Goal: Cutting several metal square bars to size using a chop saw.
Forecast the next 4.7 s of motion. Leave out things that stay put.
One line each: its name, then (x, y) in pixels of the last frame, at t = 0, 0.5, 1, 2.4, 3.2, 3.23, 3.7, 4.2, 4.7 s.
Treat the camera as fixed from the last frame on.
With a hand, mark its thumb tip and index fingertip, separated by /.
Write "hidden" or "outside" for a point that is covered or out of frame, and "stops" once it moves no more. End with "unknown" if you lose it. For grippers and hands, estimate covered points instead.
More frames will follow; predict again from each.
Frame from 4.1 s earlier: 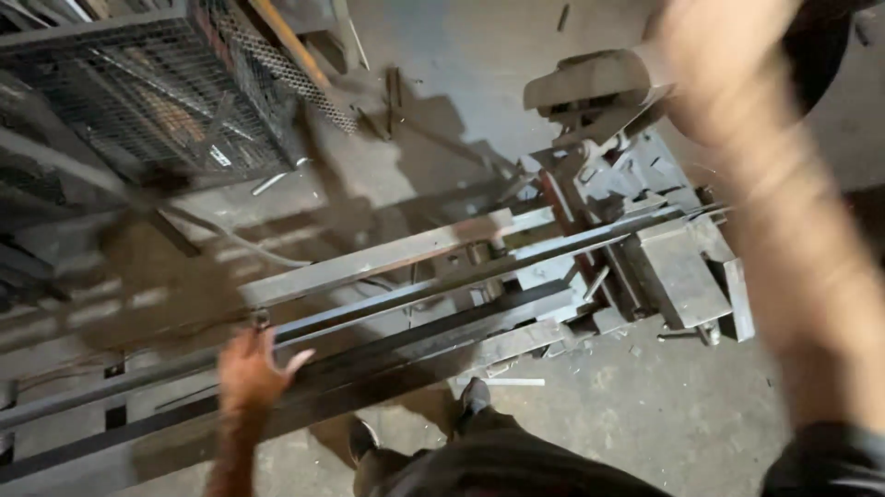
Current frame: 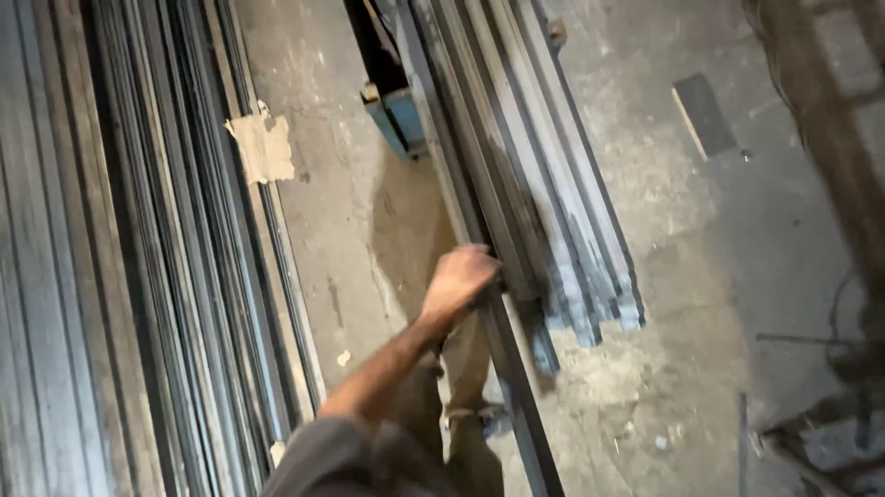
long steel bar: (473, 248) (467, 256) (472, 231) (465, 233) (474, 245) (473, 242) (472, 220) (470, 205) (465, 188)
left hand: (477, 287)/(487, 262) (469, 254)/(475, 256) (468, 259)/(471, 258) (448, 264)/(482, 265) (461, 246)/(476, 253) (461, 246)/(477, 254) (465, 251)/(480, 254) (471, 255)/(482, 259) (470, 264)/(484, 266)

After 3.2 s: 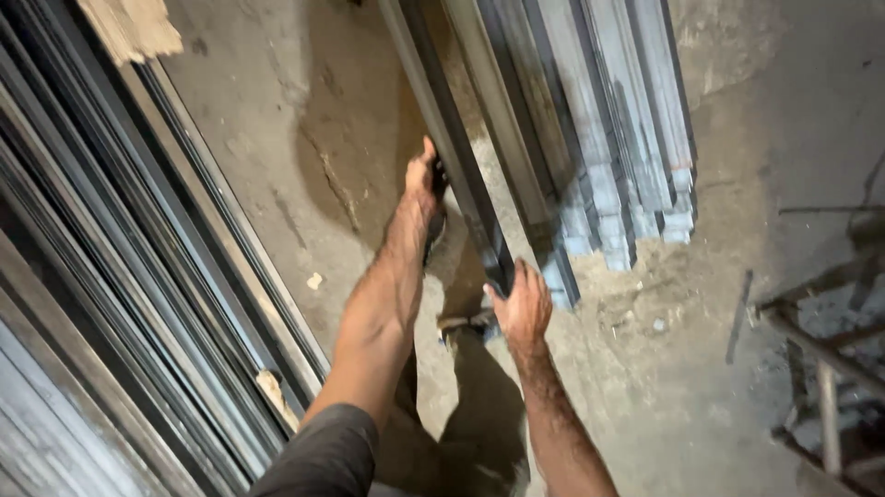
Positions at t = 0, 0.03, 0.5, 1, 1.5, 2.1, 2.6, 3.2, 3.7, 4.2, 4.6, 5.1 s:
long steel bar: (447, 138) (446, 134) (440, 102) (436, 80) (426, 53) (418, 48) outside hidden hidden hidden hidden hidden
left hand: (429, 137)/(450, 144) (429, 138)/(450, 144) (434, 143)/(455, 143) (443, 147)/(457, 150) (443, 159)/(461, 159) (446, 160)/(461, 165) (427, 136)/(444, 151) outside outside outside outside outside
right hand: (489, 285)/(520, 257) (487, 285)/(519, 259) (488, 284)/(515, 268) (492, 275)/(525, 261) (474, 213)/(506, 210) (513, 258)/(532, 239) (609, 324)/(633, 318) (755, 388)/(774, 400) outside outside outside outside

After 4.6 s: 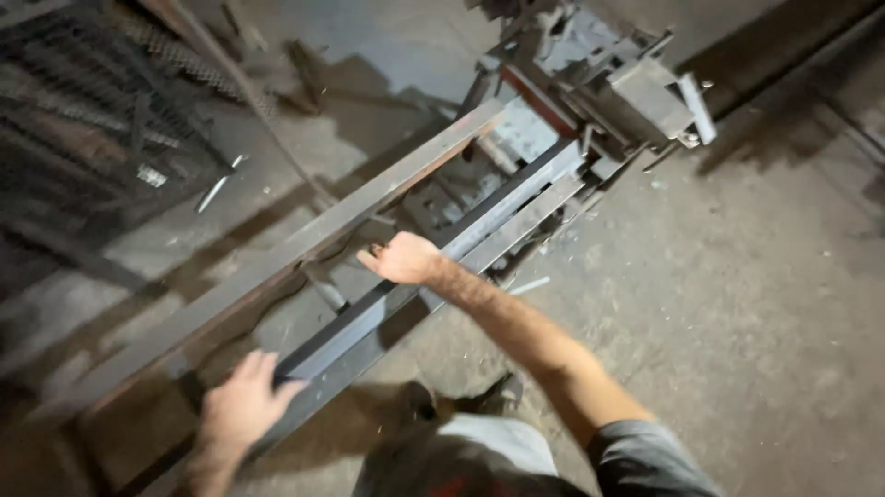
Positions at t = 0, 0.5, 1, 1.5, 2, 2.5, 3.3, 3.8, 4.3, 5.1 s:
long steel bar: (353, 324) (358, 302) (332, 296) (370, 274) (428, 247) (449, 255) (453, 274) (467, 268) (467, 270) (406, 258)
left hand: (304, 382)/(271, 354) (330, 353)/(289, 346) (273, 333)/(258, 337) (301, 317)/(282, 330) (339, 297)/(322, 310) (357, 313)/(341, 322) (363, 329)/(359, 338) (381, 334)/(367, 333) (379, 334)/(366, 329) (402, 263)/(377, 252)
right hand: (382, 265)/(383, 251) (401, 301)/(391, 265) (375, 275)/(370, 247) (412, 234)/(408, 226) (455, 219)/(454, 212) (483, 235)/(485, 228) (494, 245)/(495, 236) (492, 239)/(488, 232) (489, 245)/(489, 231) (667, 268)/(678, 256)

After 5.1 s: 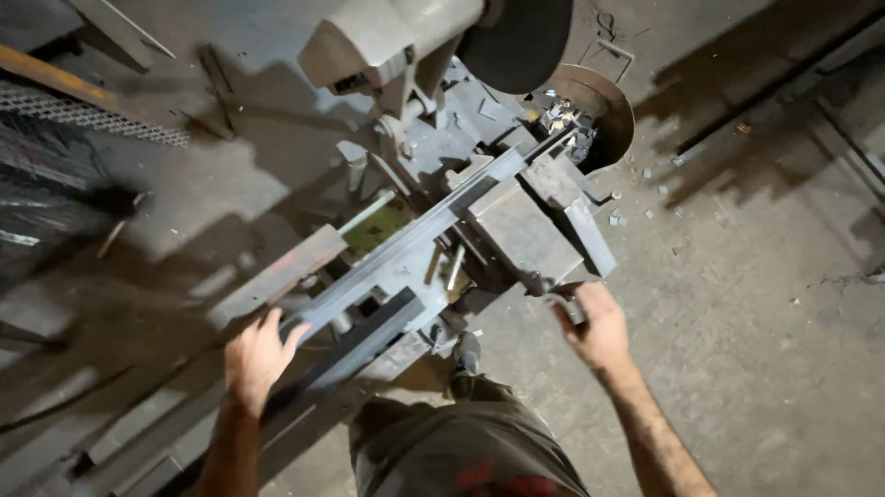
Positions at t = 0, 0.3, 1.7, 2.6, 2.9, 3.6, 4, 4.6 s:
long steel bar: (304, 320) (298, 309) (242, 335) (228, 334) stops
chop saw: (429, 48) (429, 48) hidden (445, 121) (444, 124) (458, 119) (463, 121) (452, 126)
left hand: (302, 324)/(275, 314) (300, 314)/(269, 302) (338, 270)/(308, 247) (340, 258)/(311, 246) stops
right hand: (551, 307)/(559, 295) (612, 293)/(623, 282) unknown

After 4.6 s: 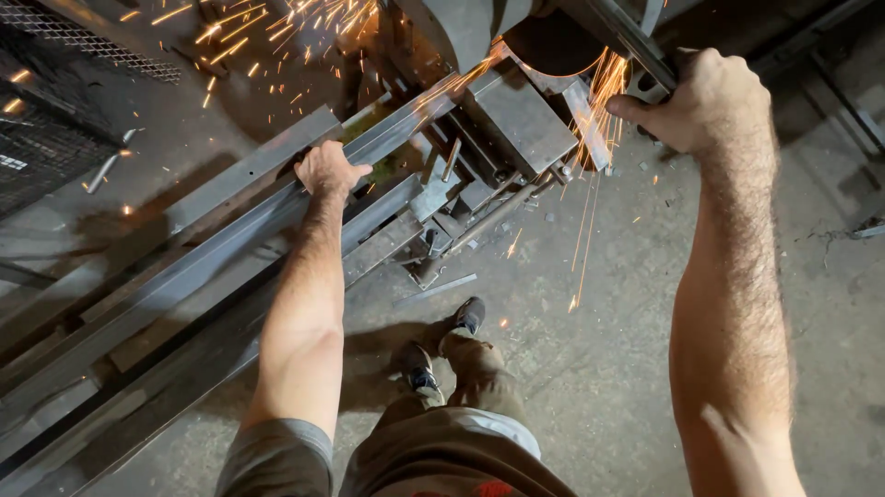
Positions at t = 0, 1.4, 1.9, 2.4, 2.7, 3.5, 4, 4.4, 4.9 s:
chop saw: (512, 30) (522, 37) (520, 44) (517, 53) (520, 52) (522, 56) (522, 58) (515, 58) (512, 60)
right hand: (612, 116)/(682, 74) (610, 137)/(685, 116) (605, 144)/(676, 117) (601, 150)/(667, 120) (604, 152)/(672, 124) (604, 162)/(676, 141) (602, 164)/(666, 124) (597, 162)/(657, 128) (598, 163)/(651, 128)

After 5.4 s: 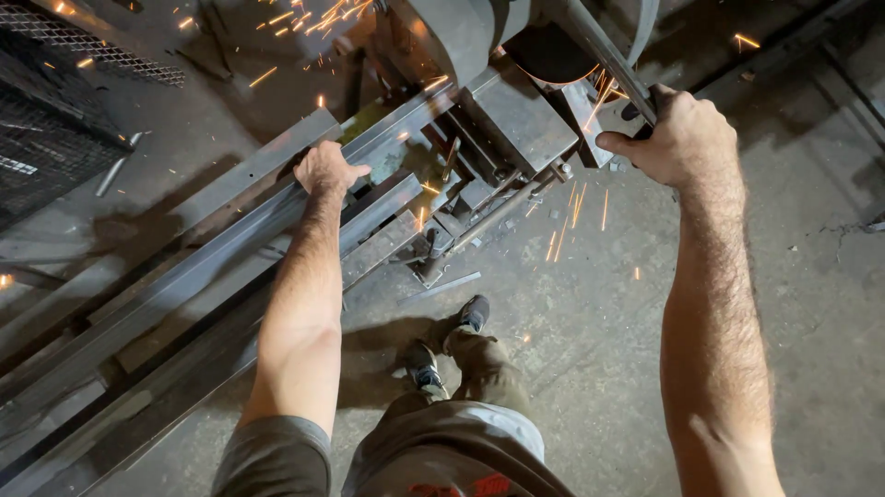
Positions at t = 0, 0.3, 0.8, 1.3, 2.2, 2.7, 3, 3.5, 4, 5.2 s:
long steel bar: (256, 228) (255, 230) (257, 234) (263, 240) (262, 238) (257, 248) (255, 249) (252, 243) (246, 246) (237, 252)
chop saw: (509, 37) (504, 38) (506, 40) (511, 28) (503, 20) (497, 31) stops
left hand: (369, 173)/(343, 160) (367, 173)/(343, 159) (368, 175)/(343, 161) (369, 184)/(341, 164) (371, 184)/(346, 164) (369, 189)/(346, 165) (370, 191)/(346, 166) (370, 190)/(344, 165) (366, 191)/(341, 170) (364, 185)/(342, 171)
right hand: (599, 149)/(651, 111) (594, 149)/(645, 113) (593, 148)/(649, 120) (589, 163)/(637, 142) (586, 174)/(635, 151) (592, 172)/(637, 155) (591, 175)/(635, 159) (591, 180)/(633, 166) (591, 170)/(642, 156) (596, 139)/(645, 144)

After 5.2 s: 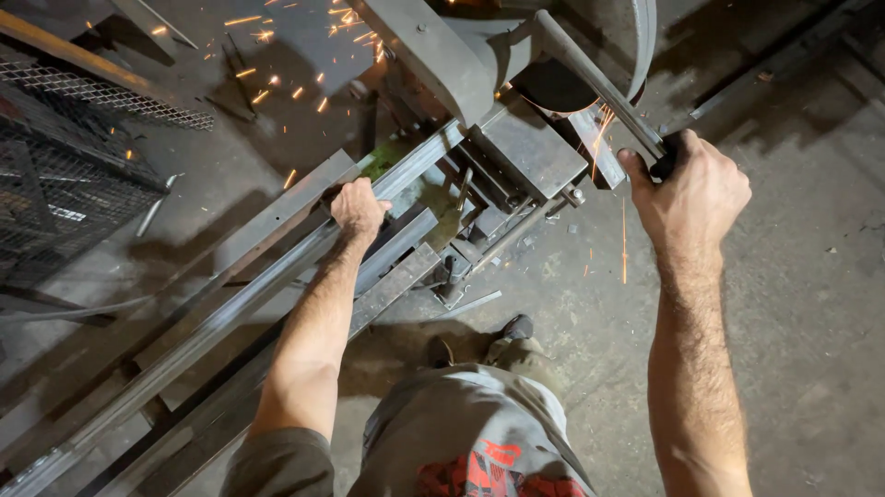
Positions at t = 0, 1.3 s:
chop saw: (514, 55) (488, 41)
right hand: (618, 158)/(670, 161) (600, 137)/(657, 138)

